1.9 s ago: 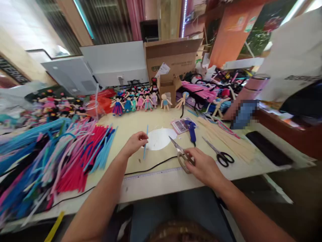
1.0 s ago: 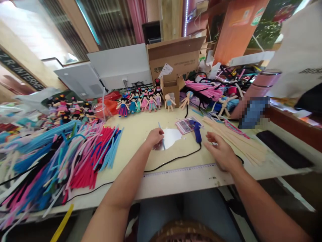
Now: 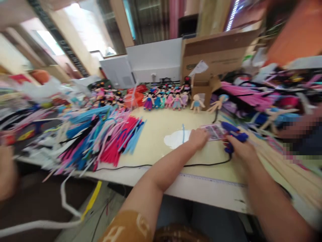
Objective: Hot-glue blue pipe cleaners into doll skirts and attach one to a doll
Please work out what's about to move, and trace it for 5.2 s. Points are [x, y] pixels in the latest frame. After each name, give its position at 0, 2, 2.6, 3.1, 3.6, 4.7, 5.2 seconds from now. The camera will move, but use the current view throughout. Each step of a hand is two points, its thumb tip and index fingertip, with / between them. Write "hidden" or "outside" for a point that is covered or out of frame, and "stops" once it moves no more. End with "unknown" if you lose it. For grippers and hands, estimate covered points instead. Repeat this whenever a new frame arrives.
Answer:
blue hot glue gun: [234, 133] [209, 128] [209, 131] [208, 133] [206, 133] [201, 140] hidden
left hand: [207, 138]/[209, 138] outside/[315, 117] [161, 117]/[161, 119] [136, 133]/[133, 135] [130, 131]/[130, 134] [173, 142]/[176, 144] [175, 144]/[180, 145]
right hand: [223, 135]/[223, 136] [205, 128]/[202, 123] unknown

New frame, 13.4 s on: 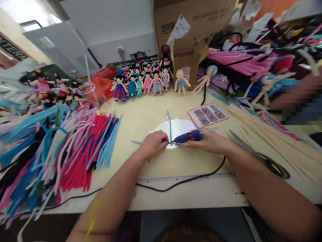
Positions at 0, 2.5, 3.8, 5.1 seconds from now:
light blue pipe cleaner: hidden hidden [143, 132] [153, 143]
left hand: [165, 142]/[167, 144] [108, 141]/[107, 142] [146, 136]/[149, 132] [161, 141]/[164, 142]

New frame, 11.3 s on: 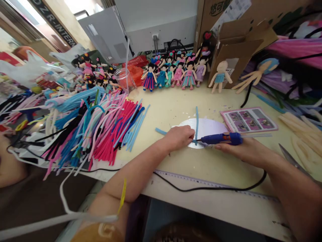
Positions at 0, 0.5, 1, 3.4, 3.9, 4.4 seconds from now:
blue hot glue gun: [222, 139] [221, 140] [218, 138] [229, 126] stops
light blue pipe cleaner: [175, 135] [175, 135] [173, 133] [174, 144] stops
left hand: [190, 138]/[190, 141] [189, 138]/[189, 141] [190, 136]/[189, 140] [212, 161]/[206, 160] [117, 135]/[122, 133] [127, 132]/[127, 130]
right hand: [215, 144]/[213, 142] [215, 145]/[216, 145] [213, 147]/[213, 144] [218, 132]/[219, 132] stops

